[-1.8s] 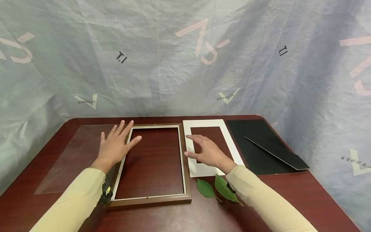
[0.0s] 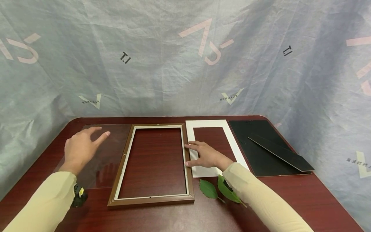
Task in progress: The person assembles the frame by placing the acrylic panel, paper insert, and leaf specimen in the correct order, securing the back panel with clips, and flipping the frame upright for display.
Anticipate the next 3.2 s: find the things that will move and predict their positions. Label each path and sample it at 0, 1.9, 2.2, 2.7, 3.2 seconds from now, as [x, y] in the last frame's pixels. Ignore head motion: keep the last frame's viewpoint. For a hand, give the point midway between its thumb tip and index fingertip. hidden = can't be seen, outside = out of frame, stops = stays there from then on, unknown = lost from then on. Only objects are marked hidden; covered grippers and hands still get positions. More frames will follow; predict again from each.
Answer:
left hand: [107, 131] [67, 171] [66, 171] [66, 174] [62, 173]

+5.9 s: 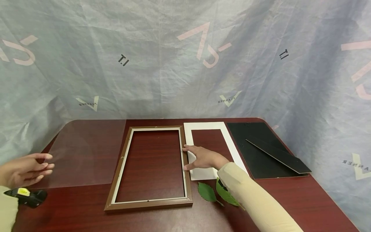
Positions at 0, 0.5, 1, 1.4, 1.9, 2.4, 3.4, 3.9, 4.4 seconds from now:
clear acrylic panel: hidden hidden hidden [139, 151] [149, 160] [149, 159] [153, 160] stops

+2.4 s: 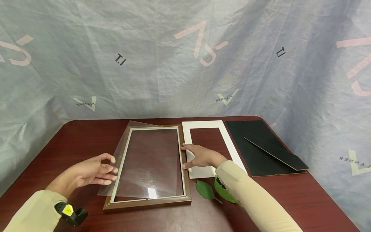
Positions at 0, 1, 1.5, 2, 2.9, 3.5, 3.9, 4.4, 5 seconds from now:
left hand: [116, 166] [123, 170] [124, 171] unknown

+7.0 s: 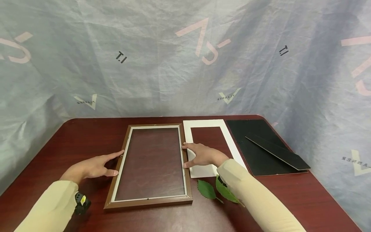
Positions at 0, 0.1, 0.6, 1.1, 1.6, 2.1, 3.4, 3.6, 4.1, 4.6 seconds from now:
right hand: [184, 157] [184, 157] [184, 153] [193, 145] [207, 139] [221, 138] [234, 144] [235, 146] [235, 152] [236, 149]

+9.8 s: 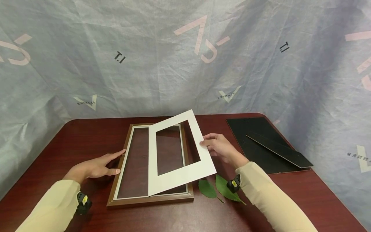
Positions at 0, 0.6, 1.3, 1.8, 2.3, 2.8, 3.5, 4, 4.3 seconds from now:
white paper mat insert: hidden [165, 152] [155, 153] [152, 153] [153, 154] [153, 155] [153, 156] [158, 156] [158, 156]

